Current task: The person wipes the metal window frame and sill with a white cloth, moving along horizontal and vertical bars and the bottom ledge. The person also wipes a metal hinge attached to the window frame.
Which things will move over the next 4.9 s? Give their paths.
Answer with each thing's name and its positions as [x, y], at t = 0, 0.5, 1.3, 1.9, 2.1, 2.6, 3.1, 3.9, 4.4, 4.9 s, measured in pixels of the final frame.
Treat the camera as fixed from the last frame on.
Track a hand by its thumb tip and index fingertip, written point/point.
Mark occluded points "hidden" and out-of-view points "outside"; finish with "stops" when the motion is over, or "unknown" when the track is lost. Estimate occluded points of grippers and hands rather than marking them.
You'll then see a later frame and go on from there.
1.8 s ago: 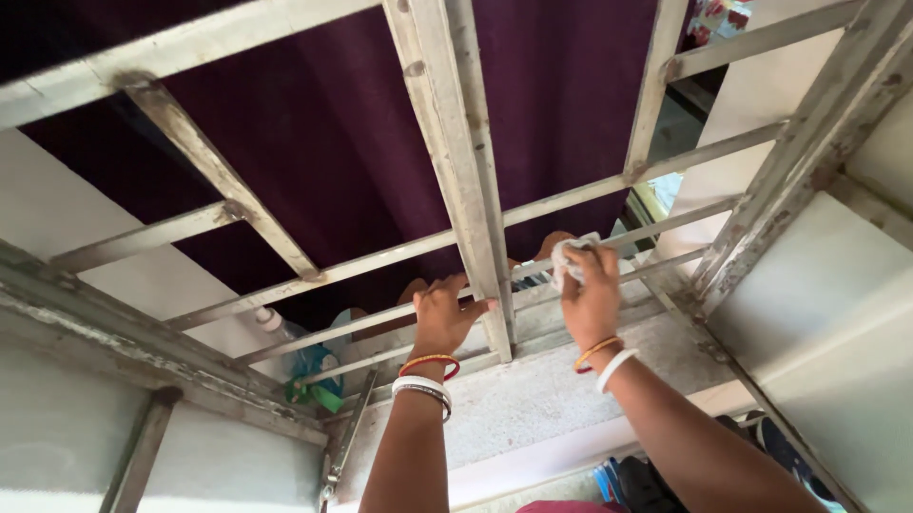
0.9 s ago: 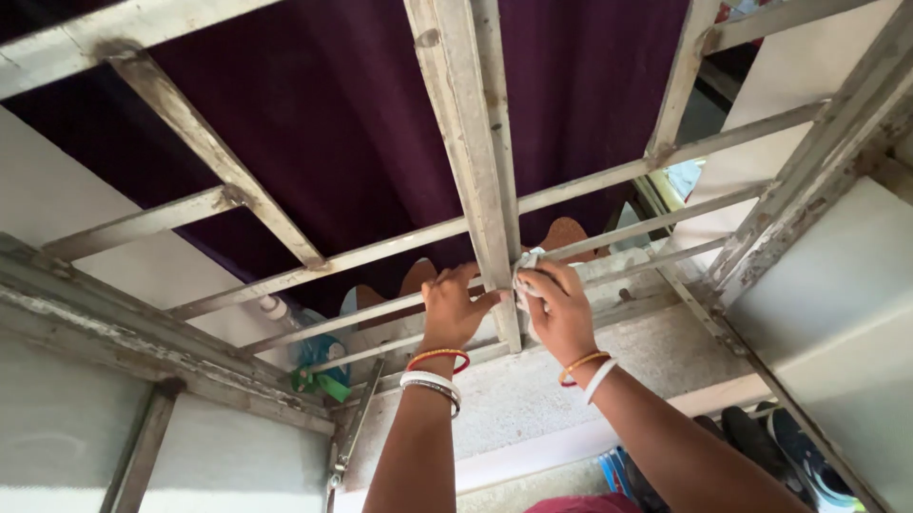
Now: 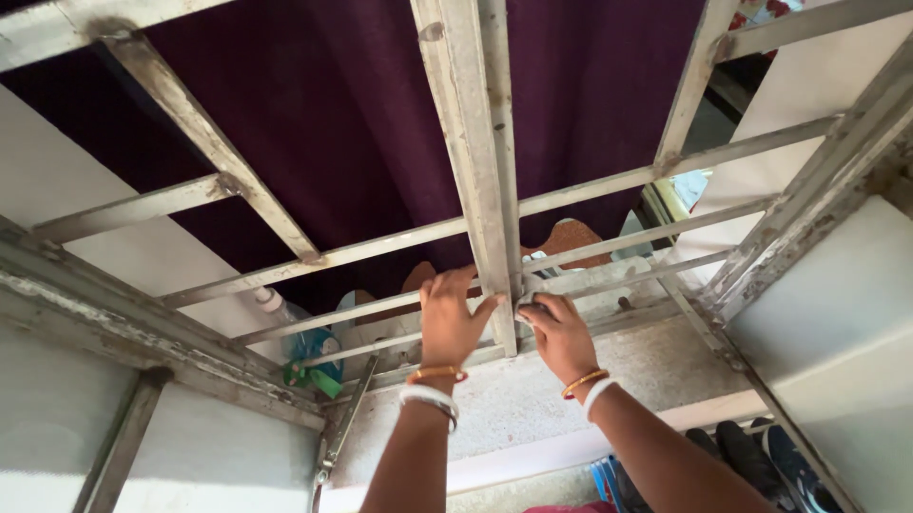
white cloth: [528, 301] [538, 314] [543, 327] [566, 320] [538, 326] [549, 323] [565, 326] [552, 319] [575, 315] [602, 300]
left hand: [501, 297]/[478, 265] [516, 342]/[481, 314] [519, 336]/[496, 330] [520, 335]/[492, 326] [521, 337]/[493, 325] [521, 336]/[494, 329] [522, 335]/[498, 328] [521, 331]/[496, 324] stops
right hand: [534, 322]/[522, 310] [542, 340]/[525, 327] [550, 324]/[544, 305] [575, 320]/[573, 297] [547, 327]/[537, 303] [555, 323]/[551, 301] [572, 311]/[592, 308] [559, 318]/[569, 309] [577, 307]/[582, 292] [603, 300]/[609, 280]

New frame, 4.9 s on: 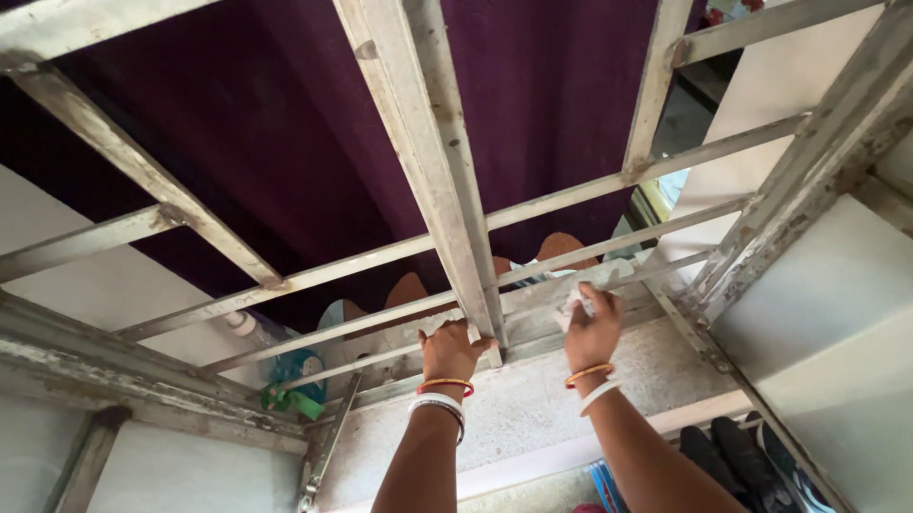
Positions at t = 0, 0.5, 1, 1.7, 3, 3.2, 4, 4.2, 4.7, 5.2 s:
white cloth: [575, 305] [583, 307] [599, 311] [614, 293] [569, 292] [552, 295] [623, 290] [580, 306] [614, 288] [639, 273]
left hand: [496, 343]/[468, 329] [493, 342]/[473, 335] [494, 342]/[468, 331] [495, 343]/[471, 333] [539, 327]/[534, 294] [536, 327]/[534, 296] [529, 332]/[536, 302] stops
right hand: [576, 305]/[581, 285] [593, 299]/[600, 288] [611, 299]/[622, 289] [614, 292]/[625, 279] [571, 305]/[565, 278] [555, 308]/[551, 284] [628, 285]/[640, 275] [585, 301]/[598, 291] [616, 287]/[636, 267] [639, 276]/[665, 251]

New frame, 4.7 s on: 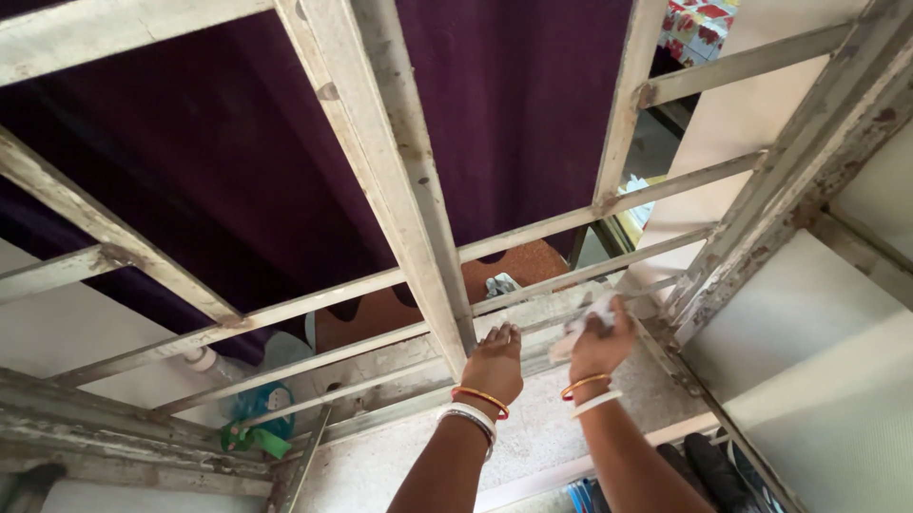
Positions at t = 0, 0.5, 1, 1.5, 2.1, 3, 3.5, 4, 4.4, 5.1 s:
white cloth: [589, 318] [613, 303] [652, 279] [665, 279] [669, 279] [617, 314] [620, 301] [616, 301] [648, 290] [606, 317]
right hand: [591, 317]/[611, 297] [613, 306]/[637, 282] [630, 299]/[662, 278] [647, 297]/[673, 273] [643, 288]/[673, 271] [645, 309]/[644, 286] [617, 313]/[612, 285] [617, 321]/[612, 287] [633, 307]/[660, 281] [615, 311]/[635, 289]

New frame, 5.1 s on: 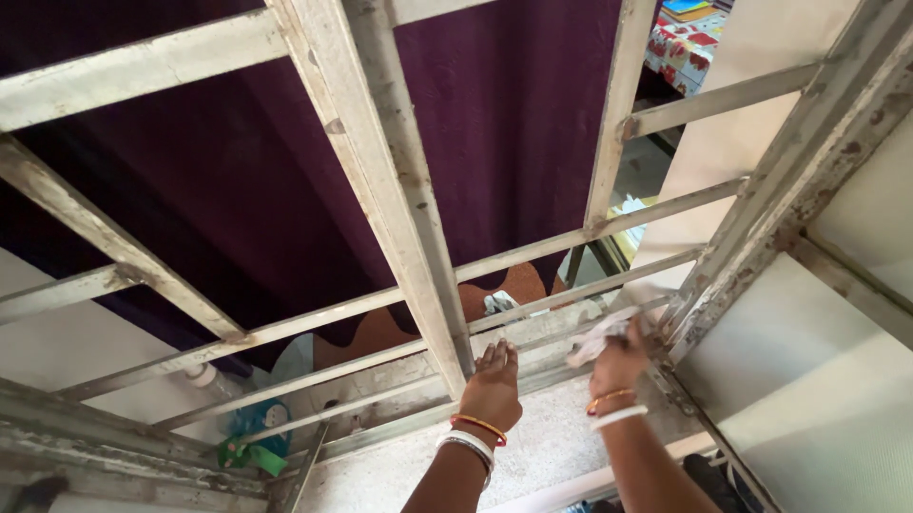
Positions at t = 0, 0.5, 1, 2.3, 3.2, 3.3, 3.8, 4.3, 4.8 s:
white cloth: [601, 336] [617, 319] [623, 320] [570, 349] [559, 343] [553, 341] [537, 356] [521, 365] [531, 371]
left hand: [504, 388]/[510, 346] [503, 387]/[508, 343] [502, 387]/[511, 344] [446, 382]/[408, 370] [455, 379]/[435, 369] [455, 378]/[433, 367] [456, 385]/[445, 374] [457, 373]/[434, 371] [455, 385]/[430, 377]
right hand: [609, 331]/[629, 308] [616, 321]/[635, 298] [623, 320]/[637, 295] [575, 352]/[568, 322] [573, 343]/[573, 312] [557, 341]/[561, 314] [547, 362]/[546, 336] [532, 368]/[527, 346] [547, 374]/[543, 353]

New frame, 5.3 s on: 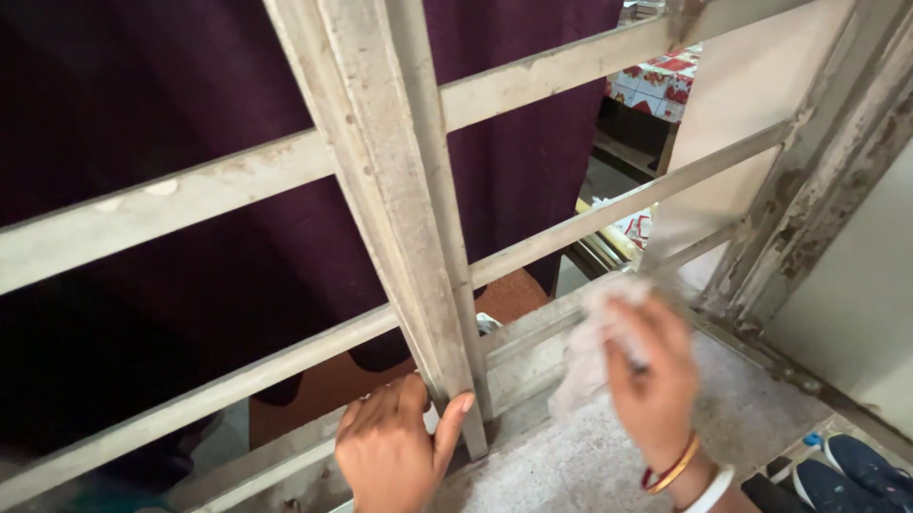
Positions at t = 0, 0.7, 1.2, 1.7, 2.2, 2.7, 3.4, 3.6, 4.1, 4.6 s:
white cloth: [596, 335] [615, 300] [631, 316] [669, 283] [675, 287] [630, 302] [626, 321] [644, 310] [618, 309] [578, 322]
left hand: [469, 393]/[420, 397] [473, 398]/[417, 398] [472, 395]/[421, 397] [461, 386]/[412, 395] [471, 385]/[418, 406] [482, 399]/[427, 418] [481, 403]/[425, 412] [476, 405]/[425, 402] [462, 408]/[411, 412] [454, 410]/[405, 412]
right hand: [606, 334]/[613, 299] [607, 321]/[611, 283] [646, 314]/[637, 278] [686, 280]/[670, 244] [681, 274]/[681, 244] [637, 303]/[633, 275] [642, 310]/[646, 280] [655, 296]/[670, 262] [630, 311]/[624, 280] [588, 340]/[577, 308]

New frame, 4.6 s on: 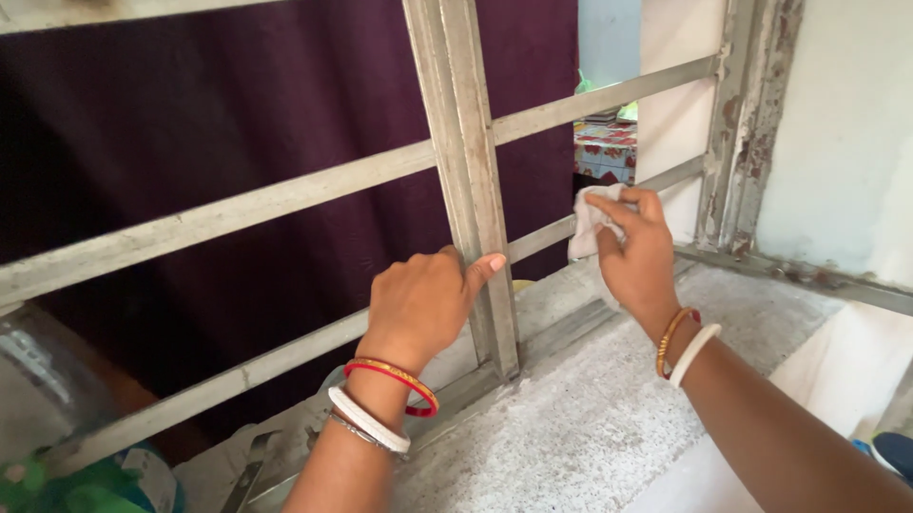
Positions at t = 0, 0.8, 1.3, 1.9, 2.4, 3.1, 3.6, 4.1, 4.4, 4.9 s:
white cloth: [595, 217] [558, 238] [526, 274] [526, 278] [535, 267] [545, 322] [546, 324] [552, 318] [549, 357] [542, 355]
left hand: [501, 255]/[451, 294] [496, 259]/[448, 298] [493, 258]/[444, 295] [494, 257]/[445, 296] [492, 257]/[444, 293] [499, 257]/[451, 283] [539, 365]/[487, 318] [561, 412]/[494, 362] [572, 413]/[500, 363] [576, 411]/[528, 375]
right hand: [607, 234]/[592, 200] [566, 248]/[550, 214] [529, 260]/[519, 230] [519, 269]/[512, 239] [541, 245]/[538, 217] [541, 316]/[520, 293] [559, 326]/[525, 305] [550, 331]/[533, 282] [571, 359]/[529, 344] [569, 364]/[529, 350]

